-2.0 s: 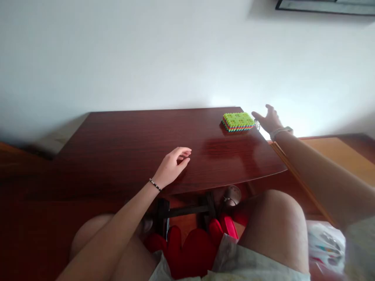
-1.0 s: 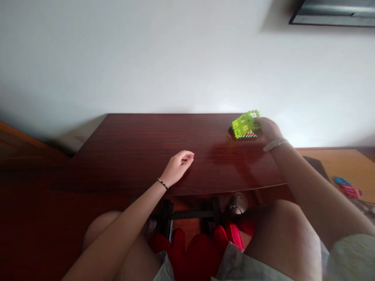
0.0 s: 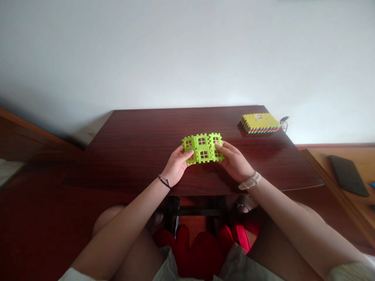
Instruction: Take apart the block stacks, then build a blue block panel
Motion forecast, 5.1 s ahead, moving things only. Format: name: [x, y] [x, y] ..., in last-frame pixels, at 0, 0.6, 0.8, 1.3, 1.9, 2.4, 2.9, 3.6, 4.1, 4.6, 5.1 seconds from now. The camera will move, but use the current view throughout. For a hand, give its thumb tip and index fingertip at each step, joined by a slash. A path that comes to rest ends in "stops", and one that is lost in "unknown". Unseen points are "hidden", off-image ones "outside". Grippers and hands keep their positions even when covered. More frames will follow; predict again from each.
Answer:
lime green window block tiles: [203, 148] [202, 150] [200, 153] [202, 152] [202, 154] [204, 154] [203, 155] [199, 158] [197, 156] stops
left hand: [195, 152]/[195, 146] [198, 154]/[196, 149] [200, 155]/[198, 148] [196, 153]/[193, 151] [197, 154]/[199, 152] [201, 155]/[199, 153] [203, 157]/[194, 155] [198, 156]/[197, 141] [197, 153]/[195, 141] stops
right hand: [215, 145]/[214, 145] [212, 145]/[211, 147] [206, 149]/[206, 144] [209, 147]/[208, 147] [208, 148]/[202, 147] [209, 148]/[206, 146] [201, 157]/[200, 148] [201, 157]/[195, 155] [195, 165]/[193, 160] [194, 169]/[193, 163] [195, 168]/[193, 163]

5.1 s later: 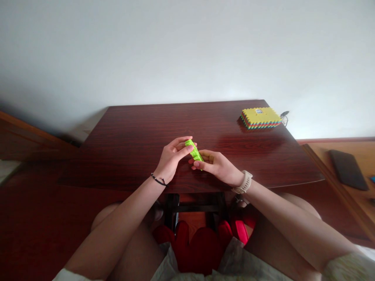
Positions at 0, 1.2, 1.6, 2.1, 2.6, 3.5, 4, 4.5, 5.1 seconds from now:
lime green window block tiles: [194, 151] [199, 148] [197, 149] [197, 150] [194, 155] [158, 139] [136, 134] [128, 135] [130, 125]
left hand: [194, 147]/[192, 139] [201, 156]/[197, 142] [199, 153]/[197, 144] [200, 153]/[197, 145] [207, 160]/[200, 145] [163, 134]/[159, 133] [141, 130]/[135, 129] [136, 133]/[126, 128] [141, 136]/[128, 127]
right hand: [193, 164]/[191, 160] [200, 155]/[203, 137] [200, 154]/[200, 146] [195, 163]/[196, 139] [200, 163]/[192, 143] [264, 274]/[242, 253] unknown

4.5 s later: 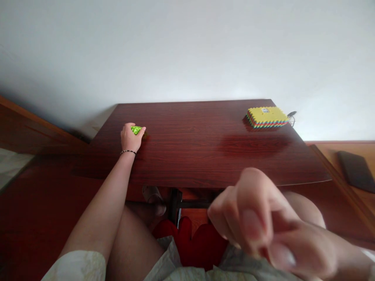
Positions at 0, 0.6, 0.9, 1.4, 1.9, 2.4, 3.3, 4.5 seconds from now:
lime green window block tiles: [137, 130] [138, 121] [138, 122] [137, 123] [137, 124] [137, 124] [136, 123] [131, 126]
left hand: [144, 129]/[135, 125] [149, 132]/[136, 124] [138, 133]/[125, 123] [137, 137]/[136, 130] [145, 135]/[137, 129] [152, 136]/[147, 128] [148, 128]/[143, 121] [181, 141]/[186, 139]
right hand: [247, 233]/[228, 208] [226, 148]/[222, 139] [234, 139]/[232, 132] [241, 131]/[241, 124] [243, 129]/[242, 121] [249, 125]/[250, 118] [253, 125]/[259, 115] [252, 124]/[270, 117]

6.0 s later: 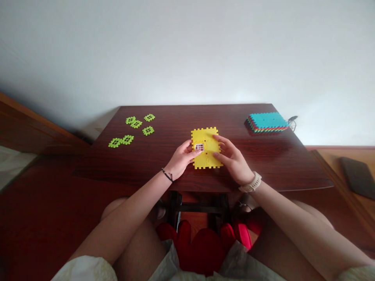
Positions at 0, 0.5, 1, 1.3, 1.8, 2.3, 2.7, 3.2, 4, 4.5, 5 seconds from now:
yellow block tiles: [206, 148] [206, 150] [205, 150] [206, 153] [204, 149] [205, 150] [207, 151] [208, 151] [210, 156] stops
left hand: [202, 151]/[201, 143] [204, 153]/[206, 145] [209, 156]/[203, 146] [201, 145]/[200, 143] [197, 143]/[194, 142] [199, 146]/[194, 143] [198, 146]/[197, 144] [198, 145]/[198, 144] [199, 150]/[205, 153] stops
right hand: [213, 153]/[213, 137] [213, 157]/[210, 140] [206, 165]/[204, 141] [208, 163]/[204, 149] [210, 155]/[206, 150] [211, 152]/[208, 150] [213, 152]/[210, 151] [212, 154]/[212, 153] [213, 159]/[206, 153] [216, 160]/[210, 154] [216, 161]/[209, 154]

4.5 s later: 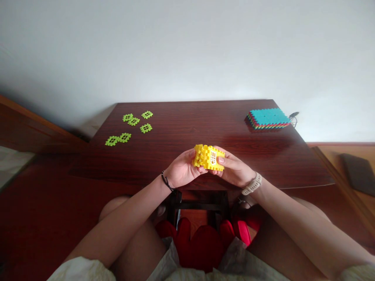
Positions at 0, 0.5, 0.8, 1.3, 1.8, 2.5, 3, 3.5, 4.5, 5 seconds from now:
yellow block tiles: [209, 157] [208, 159] [208, 153] [208, 148] [210, 154] [209, 153] [206, 150] [206, 150] [176, 134] [136, 127]
left hand: [198, 150]/[205, 154] [200, 150]/[203, 153] [196, 143]/[195, 152] [199, 146]/[201, 144] [209, 160]/[209, 155] [208, 157]/[207, 154] [197, 146]/[198, 144] [200, 146]/[201, 146] [176, 131]/[173, 132] [138, 126]/[135, 126]
right hand: [215, 159]/[209, 153] [215, 161]/[208, 153] [215, 156]/[209, 150] [212, 148]/[215, 146] [208, 154]/[212, 150] [207, 157]/[211, 151] [214, 149]/[212, 149] [213, 148]/[210, 147] [208, 152]/[209, 143] [208, 155]/[206, 146]

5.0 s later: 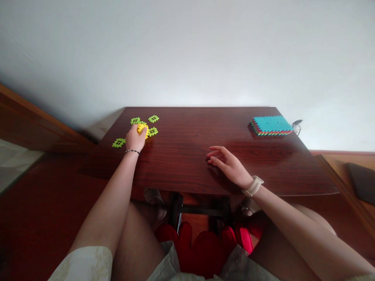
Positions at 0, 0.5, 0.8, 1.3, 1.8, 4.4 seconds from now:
yellow block tiles: [143, 130] [134, 128] [137, 127] [136, 125] [136, 130] hidden
left hand: [146, 129]/[143, 129] [132, 121]/[134, 123] [138, 120]/[136, 126] [139, 114]/[135, 111] [126, 124]/[122, 121] unknown
right hand: [212, 158]/[210, 150] [212, 159]/[210, 151] [213, 159]/[210, 153] [212, 160]/[209, 155] [211, 162]/[208, 156] [211, 165]/[206, 162]

